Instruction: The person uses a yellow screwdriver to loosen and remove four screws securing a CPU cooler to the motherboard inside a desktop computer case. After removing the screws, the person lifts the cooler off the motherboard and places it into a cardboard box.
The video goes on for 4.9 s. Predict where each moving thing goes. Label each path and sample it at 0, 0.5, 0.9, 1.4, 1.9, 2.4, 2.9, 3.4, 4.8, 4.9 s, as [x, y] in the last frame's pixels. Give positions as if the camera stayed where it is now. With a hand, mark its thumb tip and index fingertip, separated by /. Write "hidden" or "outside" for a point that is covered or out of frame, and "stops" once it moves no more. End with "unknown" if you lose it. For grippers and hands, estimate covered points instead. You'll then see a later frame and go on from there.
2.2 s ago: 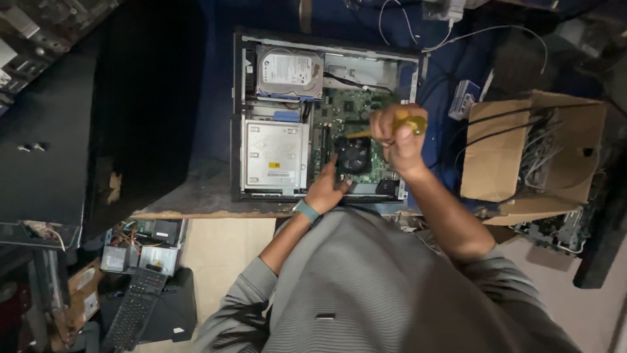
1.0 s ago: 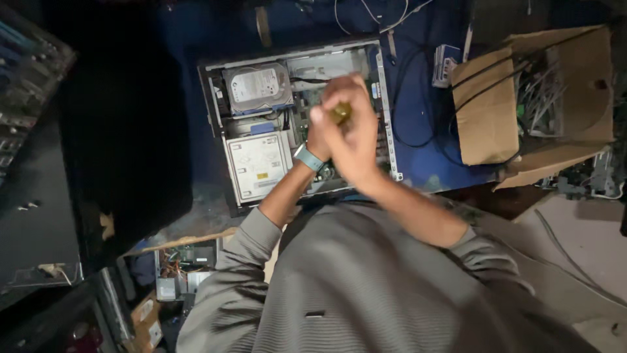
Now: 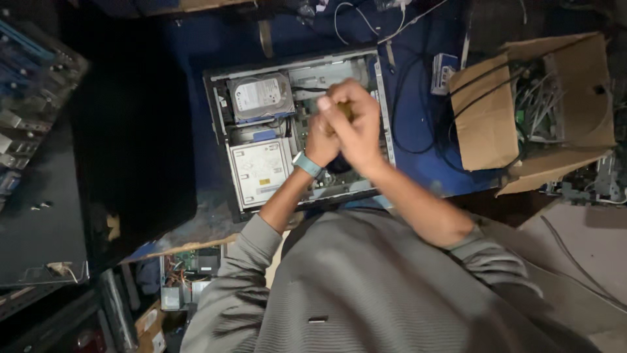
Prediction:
yellow screwdriver: [342, 112] [342, 120] hidden hidden hidden [334, 109] [334, 121] [327, 122] [325, 126] [325, 127]
left hand: [348, 118]/[346, 112] [332, 131]/[329, 92] [393, 107]/[393, 81] [381, 119]/[379, 92] [388, 115]/[391, 96] [317, 117]/[316, 77] [333, 129]/[330, 107] [332, 127]/[327, 111] [333, 133]/[328, 114] [329, 136]/[329, 120]
right hand: [321, 112]/[332, 115] [339, 127]/[351, 104] [341, 134]/[353, 110] [332, 144]/[341, 120] [324, 141]/[335, 116] [338, 101]/[326, 107] [340, 121]/[342, 104] [335, 129]/[325, 112] [336, 131]/[328, 114] [340, 134]/[326, 118]

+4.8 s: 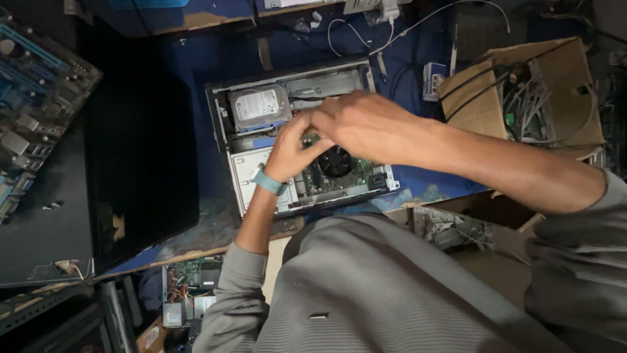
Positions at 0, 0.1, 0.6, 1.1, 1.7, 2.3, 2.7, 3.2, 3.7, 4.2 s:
right hand: [331, 135]/[323, 119] [335, 137]/[321, 122] [337, 141]/[323, 123] [336, 141]/[328, 122] [327, 144]/[326, 124] [339, 144]/[322, 128] [333, 142]/[318, 121] [335, 147]/[319, 129] [348, 144]/[327, 128] [345, 140]/[328, 124]

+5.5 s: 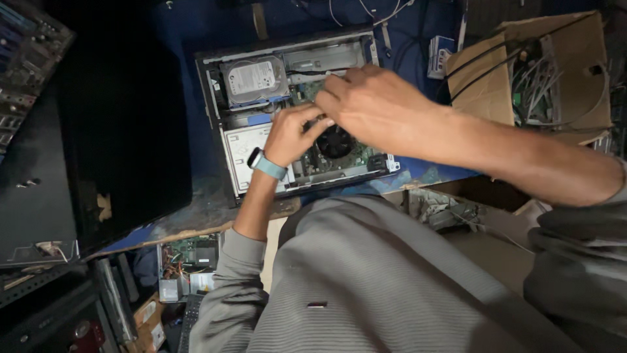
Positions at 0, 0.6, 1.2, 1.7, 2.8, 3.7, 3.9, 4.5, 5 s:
yellow screwdriver: [330, 110] [333, 106] [332, 109] [342, 147] [357, 158] [346, 157] [344, 158] [341, 160] [339, 161]
left hand: [328, 121]/[324, 112] [329, 123]/[324, 111] [329, 124]/[324, 112] [335, 158]/[335, 149] [335, 161]/[335, 152] [332, 163]/[330, 154] [330, 166]/[329, 161] [339, 171]/[340, 153] [355, 168]/[352, 158]
right hand: [346, 114]/[335, 100] [353, 116]/[337, 102] [337, 123]/[337, 100] [345, 164]/[335, 136] [342, 159]/[348, 166] [319, 160]/[333, 165] [313, 169]/[336, 169] [355, 178]/[347, 164] [358, 184]/[347, 165]

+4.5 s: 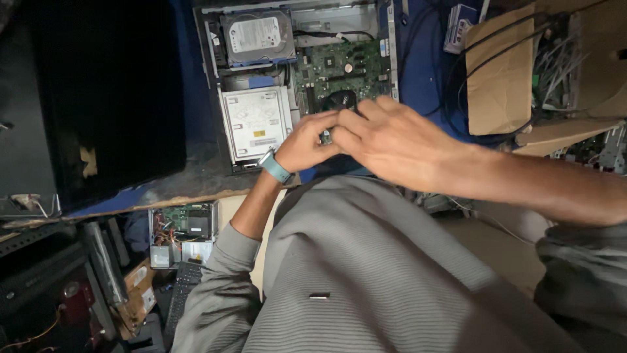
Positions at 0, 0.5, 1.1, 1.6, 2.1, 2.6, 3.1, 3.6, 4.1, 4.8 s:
left hand: [342, 144]/[344, 125] [358, 142]/[356, 131] [359, 140]/[353, 131] [356, 138]/[350, 127] [357, 139]/[357, 129] [357, 143]/[352, 133] [353, 144]/[349, 135] [355, 142]/[352, 134] [353, 142]/[347, 136] [351, 145]/[349, 137]
right hand: [360, 151]/[353, 135] [363, 157]/[352, 136] [374, 148]/[357, 125] [367, 146]/[352, 118] [372, 146]/[357, 123] [371, 148]/[355, 124] [376, 150]/[358, 127] [372, 149]/[356, 128] [376, 147]/[355, 130] [369, 156]/[349, 136]

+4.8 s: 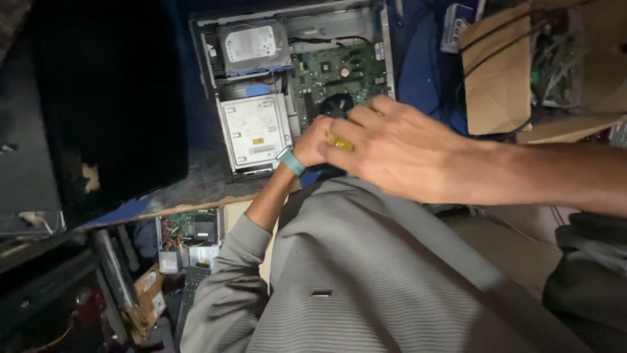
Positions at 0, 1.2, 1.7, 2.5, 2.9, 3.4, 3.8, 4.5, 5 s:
yellow screwdriver: [340, 143] [338, 148] [341, 145] [344, 139] [311, 126] [219, 150] [208, 181] [209, 176] [212, 171]
left hand: [350, 148]/[349, 140] [350, 152]/[350, 142] [352, 151]/[351, 141] [351, 151]/[346, 141] [349, 124]/[326, 137] [261, 130]/[260, 157] [238, 156]/[243, 180] [241, 152]/[244, 178] [249, 150]/[251, 177]
right hand: [366, 161]/[345, 142] [357, 169]/[335, 149] [360, 172]/[344, 149] [363, 164]/[345, 144] [373, 129]/[374, 76] [332, 139]/[345, 86] [329, 140]/[335, 93] stops

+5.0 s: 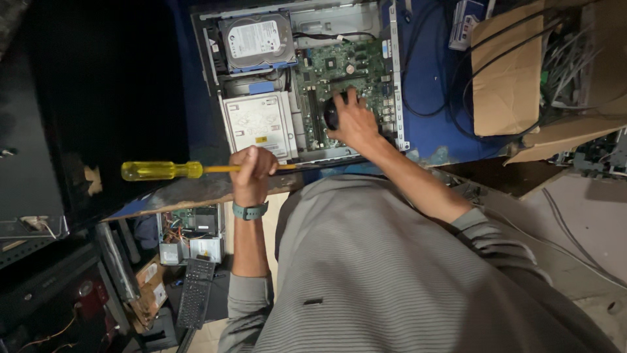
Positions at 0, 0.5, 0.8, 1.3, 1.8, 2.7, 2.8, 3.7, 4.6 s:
yellow screwdriver: [214, 169] [322, 103] [419, 137] [412, 129] [402, 143] [403, 128] [398, 125] stops
left hand: [251, 147]/[253, 174] [359, 125]/[339, 135] [409, 147]/[417, 116] [336, 101]/[339, 86] [344, 106]/[349, 92] [389, 133]/[383, 122] [390, 131]/[381, 118] [387, 130]/[387, 116] [385, 133]/[390, 120]
right hand: [330, 138]/[337, 89] [385, 123]/[375, 64] [463, 128]/[440, 125] [450, 126]/[429, 134] [425, 152]/[412, 160] [414, 131]/[433, 117] [400, 129]/[427, 113] [407, 127]/[421, 102] [407, 152]/[405, 129]

